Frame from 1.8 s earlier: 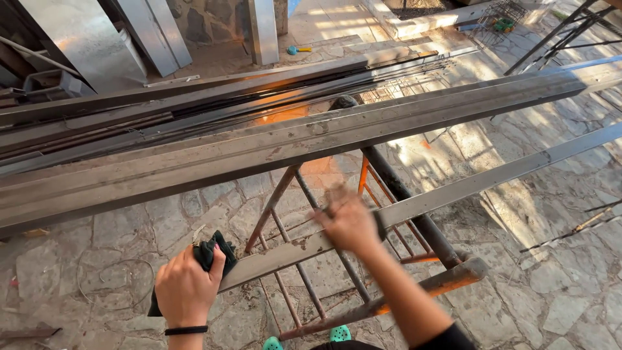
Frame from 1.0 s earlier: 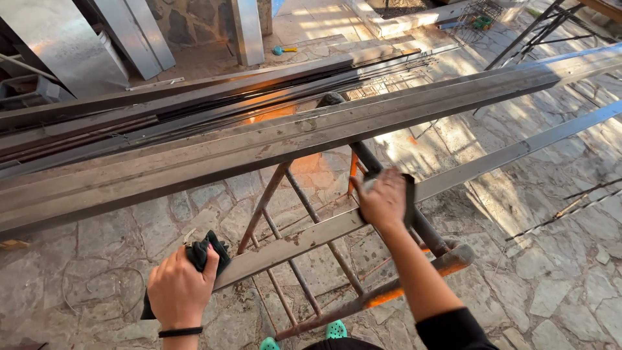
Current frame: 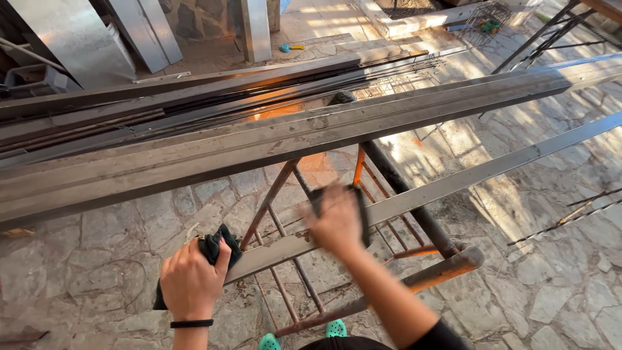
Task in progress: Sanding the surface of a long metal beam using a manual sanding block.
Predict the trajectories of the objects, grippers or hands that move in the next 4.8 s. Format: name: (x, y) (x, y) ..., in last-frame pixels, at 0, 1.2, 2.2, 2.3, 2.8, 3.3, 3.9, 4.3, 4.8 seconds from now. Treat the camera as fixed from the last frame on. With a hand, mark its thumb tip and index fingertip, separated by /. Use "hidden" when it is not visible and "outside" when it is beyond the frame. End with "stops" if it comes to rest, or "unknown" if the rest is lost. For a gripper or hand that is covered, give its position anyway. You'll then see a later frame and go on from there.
dark sanding pad: (342, 214) (341, 232) (327, 253) (326, 232) (290, 249) (328, 245) (320, 219) (308, 221) (297, 236)
left hand: (221, 241)/(204, 257) (223, 240)/(214, 256) (226, 239)/(213, 251) (226, 238)/(214, 250) (228, 238)/(214, 248) (227, 237)/(213, 248) (226, 237)/(212, 249) (205, 238)/(212, 256) (196, 237)/(205, 262)
right hand: (308, 213)/(325, 195) (290, 244)/(319, 204) (278, 275)/(311, 221) (275, 254)/(311, 205) (251, 280)/(282, 219) (289, 265)/(322, 217) (266, 232)/(299, 204) (255, 232)/(290, 203) (256, 245)/(288, 205)

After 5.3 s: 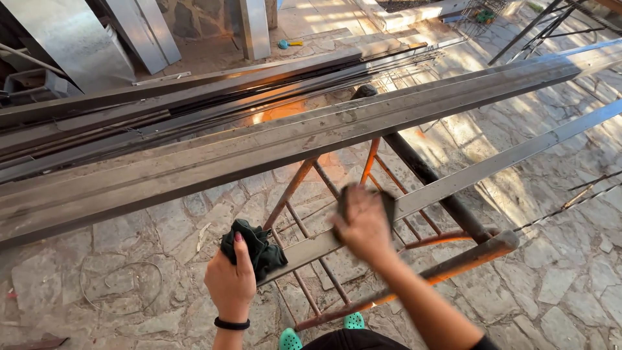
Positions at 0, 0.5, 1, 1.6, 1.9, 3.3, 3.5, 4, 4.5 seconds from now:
dark sanding pad: (365, 214) (392, 216) (370, 235) (355, 227) (344, 238) (373, 233) (432, 195) stops
left hand: (238, 238)/(245, 261) (239, 239)/(245, 259) (236, 239)/(241, 264) (237, 237)/(238, 258) (237, 237)/(237, 257) (240, 243)/(242, 266) (241, 242)/(241, 266) (234, 241)/(233, 267) (233, 241)/(233, 268)
right hand: (329, 209)/(354, 183) (354, 219)/(374, 188) (344, 229)/(344, 206) (312, 205)/(328, 182) (298, 215)/(309, 180) (331, 229)/(344, 191) (390, 171)/(401, 163) (385, 175)/(401, 159) (386, 175)/(404, 162)

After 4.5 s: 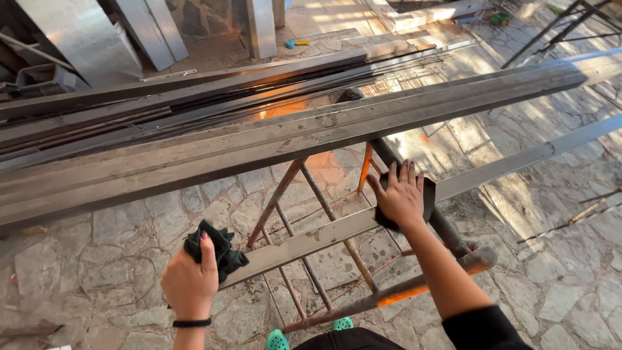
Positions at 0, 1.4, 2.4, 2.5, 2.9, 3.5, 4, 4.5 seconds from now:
dark sanding pad: (405, 201) (287, 246) (228, 257) (246, 258) (222, 266) (216, 255) (338, 221) (202, 276)
dark green cloth rag: (216, 251) (214, 302) (230, 304) (234, 302) (230, 310) (229, 307) (233, 301) (230, 325)
left hand: (202, 237)/(203, 264) (162, 289)/(210, 270) (199, 284)/(230, 268) (197, 282)/(228, 264) (191, 286)/(219, 264) (188, 288)/(216, 265) (192, 293)/(216, 268) (182, 291)/(210, 261)
right hand: (358, 176)/(381, 162) (235, 231)/(261, 195) (163, 262)/(193, 210) (169, 250)/(205, 199) (143, 271)/(176, 210) (136, 280)/(165, 212) (297, 208)/(291, 179) (128, 315)/(145, 245)

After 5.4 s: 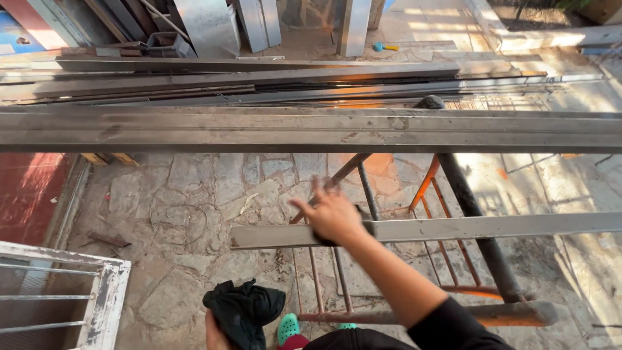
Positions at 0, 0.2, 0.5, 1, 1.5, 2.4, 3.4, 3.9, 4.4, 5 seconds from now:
dark sanding pad: (342, 226) (416, 226) (393, 228) (367, 229) (293, 238) (265, 233) (260, 223) (275, 226) (277, 225) (387, 234)
dark green cloth rag: (243, 310) (245, 314) (228, 286) (248, 275) (256, 284) (251, 275) (251, 273) (251, 274) (255, 270) (236, 266)
left hand: (210, 304)/(227, 286) (212, 305)/(229, 287) (201, 275)/(220, 263) (228, 247)/(255, 251) (242, 250)/(267, 257) (245, 237)/(267, 252) (242, 238)/(268, 248) (243, 239)/(264, 254) (238, 244)/(260, 253) (225, 231)/(256, 241)
right hand: (291, 201)/(315, 175) (374, 187)/(397, 172) (352, 203)/(368, 185) (346, 205)/(356, 194) (251, 208)/(294, 186) (233, 206)/(267, 172) (217, 204)/(260, 168) (229, 206)/(279, 175) (227, 204)/(278, 182) (372, 206)/(378, 214)

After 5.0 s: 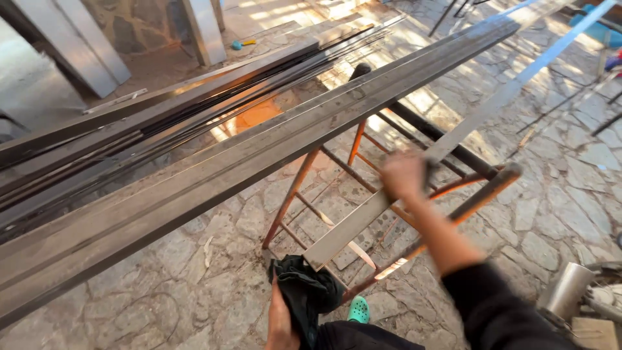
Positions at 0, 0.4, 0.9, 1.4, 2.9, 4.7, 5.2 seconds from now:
dark sanding pad: (406, 179) (415, 177) (410, 174) (376, 212) (452, 145) (391, 185) (397, 195)
dark green cloth rag: (305, 292) (301, 291) (301, 276) (287, 282) (290, 282) hidden (283, 288)
left hand: (273, 270)/(303, 259) (278, 272)/(294, 280) (306, 262)/(307, 269) (293, 270)/(288, 279) (291, 267)/(291, 271) unknown
right hand: (383, 165)/(388, 170) (386, 159)/(402, 155) (379, 159)/(388, 151) (339, 240)/(347, 197) (422, 137)/(440, 127) (356, 203)/(371, 165) (369, 221)/(383, 178)

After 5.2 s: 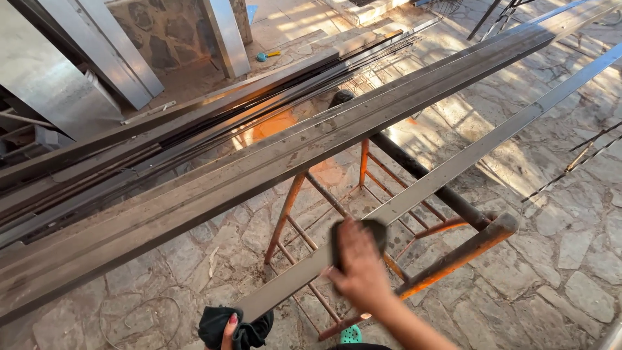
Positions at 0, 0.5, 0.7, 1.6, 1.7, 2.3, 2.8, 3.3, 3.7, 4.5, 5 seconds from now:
dark sanding pad: (358, 244) (364, 248) (346, 260) (243, 325) (252, 333) (249, 328) (245, 320) (252, 338) (247, 322) (252, 334) (283, 292)
dark green cloth rag: (234, 328) (240, 322) (242, 321) outside outside outside outside outside outside outside outside
left hand: (237, 311)/(236, 316) (239, 307)/(234, 313) (243, 306)/(246, 307) outside outside outside outside outside outside outside outside
right hand: (323, 270)/(345, 223) (336, 271)/(351, 226) (313, 295)/(335, 243) outside/(219, 303) outside/(233, 309) outside/(231, 303) outside/(226, 297) outside/(233, 319) outside/(228, 298) outside/(233, 305) (248, 342)/(268, 270)

